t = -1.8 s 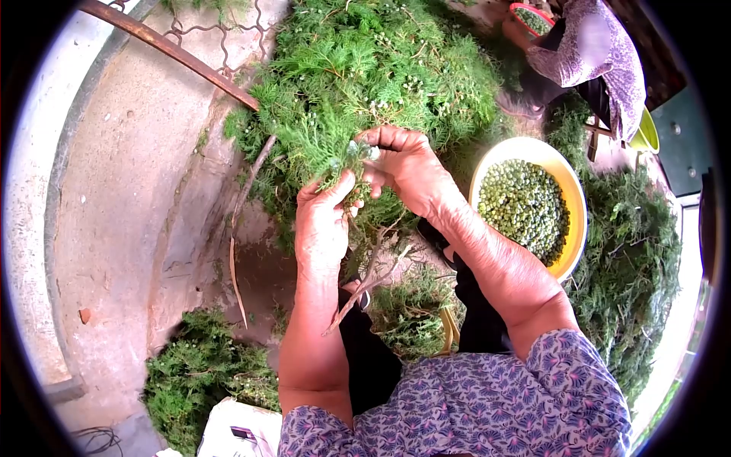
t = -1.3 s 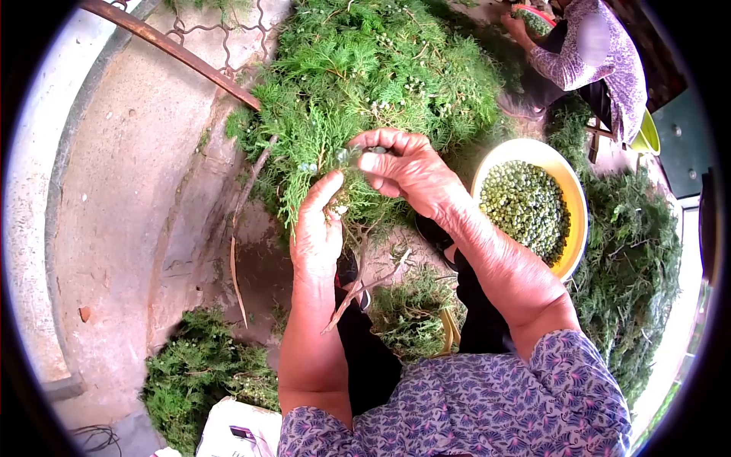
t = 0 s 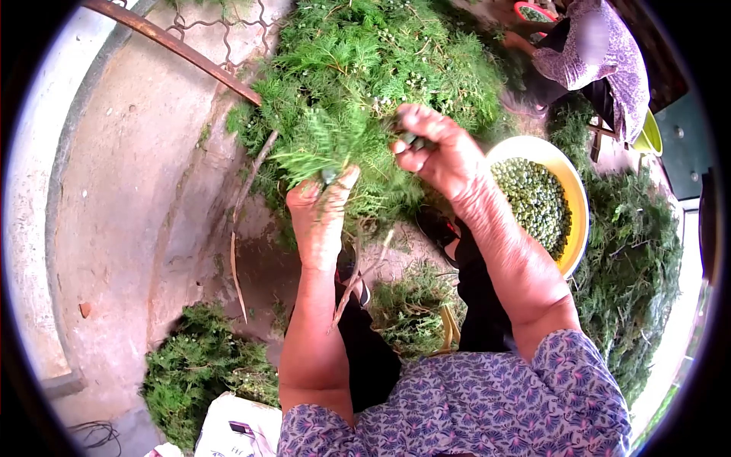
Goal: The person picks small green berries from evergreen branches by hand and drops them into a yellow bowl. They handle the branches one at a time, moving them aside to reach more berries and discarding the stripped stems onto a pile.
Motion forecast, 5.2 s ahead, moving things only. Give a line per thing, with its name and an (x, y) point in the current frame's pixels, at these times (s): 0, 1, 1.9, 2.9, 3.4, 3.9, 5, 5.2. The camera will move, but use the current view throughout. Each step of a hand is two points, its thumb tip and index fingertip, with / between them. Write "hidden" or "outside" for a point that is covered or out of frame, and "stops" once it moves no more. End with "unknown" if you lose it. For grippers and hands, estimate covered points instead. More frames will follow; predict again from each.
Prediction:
evergreen branch with berries: (338, 166) (354, 194) (311, 172) (322, 207) (358, 208) (352, 188) (346, 201) (356, 199)
handful of green berries: (413, 141) (385, 153) hidden hidden hidden hidden hidden hidden
left hand: (340, 183)/(334, 169) (344, 183)/(348, 170) (296, 169)/(308, 163) (249, 213)/(246, 208) (341, 165)/(367, 160) (324, 165)/(323, 161) (350, 185)/(351, 180) (342, 179)/(339, 173)
right hand: (411, 111)/(400, 112) (362, 176)/(354, 157) (555, 190)/(556, 188) (367, 203)/(363, 190) (366, 212)/(361, 195) (386, 178)/(367, 175) (360, 149)/(358, 152) (389, 123)/(388, 123)

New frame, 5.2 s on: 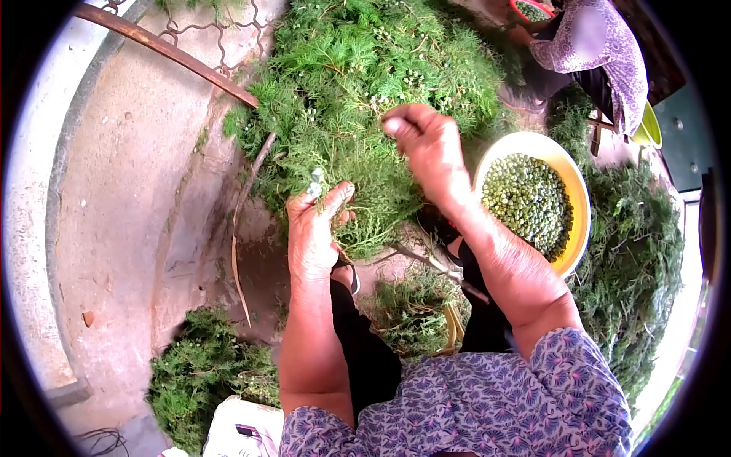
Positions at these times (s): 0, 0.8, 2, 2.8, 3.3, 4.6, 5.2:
evergreen branch with berries: (356, 203) (358, 206) (366, 198) (372, 219) (359, 206) (321, 142) (305, 202)
handful of green berries: hidden (390, 160) (421, 118) (379, 169) (463, 153) hidden hidden
left hand: (342, 184)/(338, 177) (346, 181)/(348, 182) (358, 185)/(357, 181) (367, 187)/(367, 195) (330, 174)/(331, 179) (271, 184)/(288, 172) (262, 183)/(268, 175)
right hand: (388, 124)/(387, 125) (373, 180)/(366, 158) (435, 96)/(425, 104) (357, 185)/(361, 178) (452, 134)/(445, 134) (430, 167)/(421, 180) (434, 206)/(414, 182)

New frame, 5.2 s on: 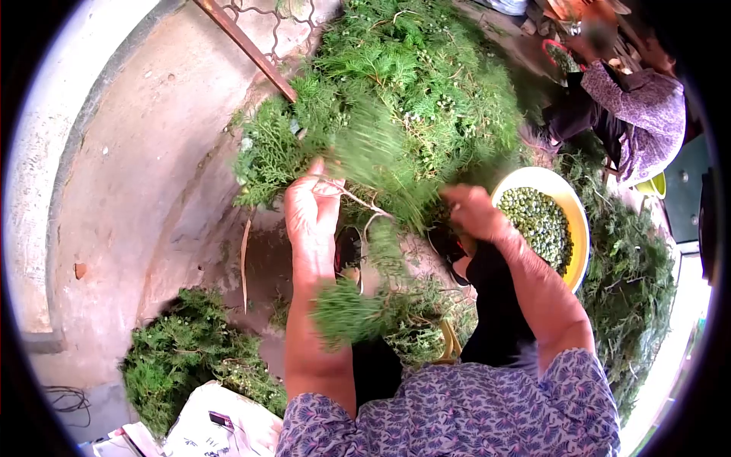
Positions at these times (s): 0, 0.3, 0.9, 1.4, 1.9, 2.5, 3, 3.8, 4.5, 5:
evergreen branch with berries: (348, 189) (353, 178) (354, 173) (361, 170) (363, 172) (367, 176) (342, 180) (378, 193) (463, 330) (502, 343)
handful of green berries: hidden hidden hidden hidden hidden hidden (403, 214) (440, 181) (589, 239) hidden
left hand: (312, 163)/(318, 157) (346, 166)/(343, 154) (368, 184)/(368, 179) (361, 174)/(370, 173) (355, 166)/(366, 165) (358, 172)/(368, 173) (317, 158)/(331, 150) (387, 197)/(396, 197) (459, 335)/(473, 331) (509, 349)/(510, 344)
right hand: (457, 215)/(442, 192) (414, 144)/(402, 138) (411, 148)/(406, 156) (394, 160)/(387, 142) (438, 117)/(434, 120) (418, 133)/(415, 138) (394, 193)/(384, 192) (426, 187)/(435, 180) (590, 237)/(599, 224) (551, 336)/(551, 314)

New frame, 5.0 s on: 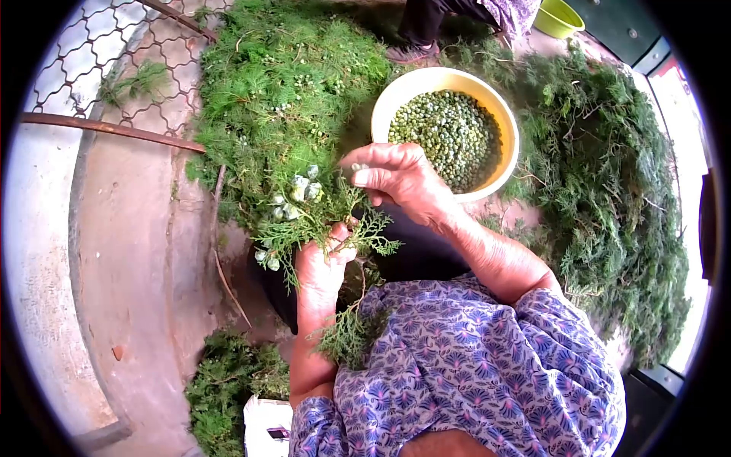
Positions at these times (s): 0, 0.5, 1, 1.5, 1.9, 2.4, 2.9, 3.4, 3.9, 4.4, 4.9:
evergreen branch with berries: (322, 219) (331, 225) (333, 226) (330, 223) (328, 214) (336, 201) (333, 200) (331, 203) (339, 220) stops
handful of green berries: (359, 168) (387, 147) hidden hidden hidden (397, 129) hidden hidden hidden hidden hidden
left hand: (333, 221)/(344, 218) (340, 233)/(342, 224) (346, 233)/(343, 218) (336, 236)/(329, 216) (336, 218)/(343, 215) (352, 214)/(360, 209) (360, 221)/(355, 201) (352, 213)/(340, 199) (362, 222)/(353, 210) (359, 216)/(345, 210) (356, 218)/(341, 211)
right hand: (351, 186)/(341, 168) (392, 129)/(382, 138) (357, 189)/(348, 188) (363, 171)/(351, 167) (381, 148)/(377, 153) (391, 143)/(391, 128) (377, 227)/(360, 210) (379, 218)/(368, 213) (372, 174)/(371, 176) (383, 186)/(378, 175) (383, 184)/(386, 187)

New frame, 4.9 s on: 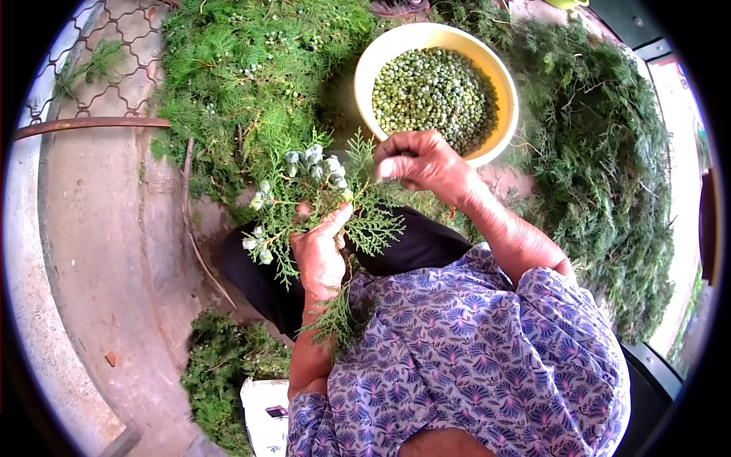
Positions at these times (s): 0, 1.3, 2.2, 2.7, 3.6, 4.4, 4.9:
evergreen branch with berries: (326, 203) (328, 213) (328, 209) (329, 207) (340, 206) stops
handful of green berries: hidden hidden hidden (363, 167) (376, 151) hidden hidden
left hand: (344, 203)/(325, 196) (343, 227)/(326, 206) (343, 220)/(322, 204) (348, 217)/(341, 203) (355, 209)/(342, 193) (350, 206)/(345, 196) (357, 211)/(351, 201)
right hand: (379, 165)/(380, 166) (364, 194)/(349, 184) (448, 89)/(439, 73) (360, 184)/(351, 168) (375, 162)/(369, 145) (377, 145)/(378, 147) (386, 140)/(370, 158)

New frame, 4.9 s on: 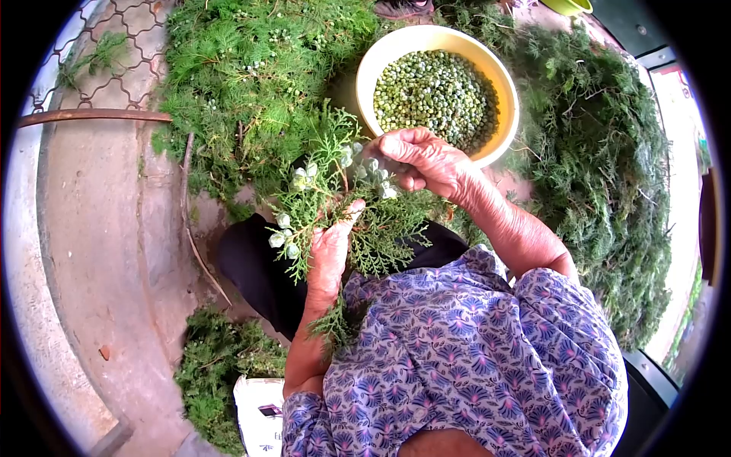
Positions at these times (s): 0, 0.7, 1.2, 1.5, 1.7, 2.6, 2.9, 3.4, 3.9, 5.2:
evergreen branch with berries: (340, 200) (340, 202) (338, 201) (335, 198) (333, 195) (331, 198) (325, 199) (238, 209) (202, 209) (167, 151)
handful of green berries: hidden (402, 133) (399, 150) (426, 123) (453, 87) hidden hidden hidden hidden hidden
left hand: (357, 208)/(351, 199) (349, 215)/(356, 197) (355, 202)/(352, 193) (349, 198)/(342, 186) (337, 196)/(329, 184) (339, 195)/(333, 186) (338, 203)/(332, 194) (283, 205)/(275, 185) (219, 211)/(219, 189) (160, 136)/(155, 136)
right hand: (388, 137)/(371, 155) (402, 133)/(395, 132) (385, 168)/(382, 160) (417, 130)/(412, 125) (443, 93)/(439, 80) (414, 133)/(418, 128) (453, 90)/(456, 70) (294, 252)/(259, 242) (226, 203)/(214, 193) (168, 137)/(180, 130)

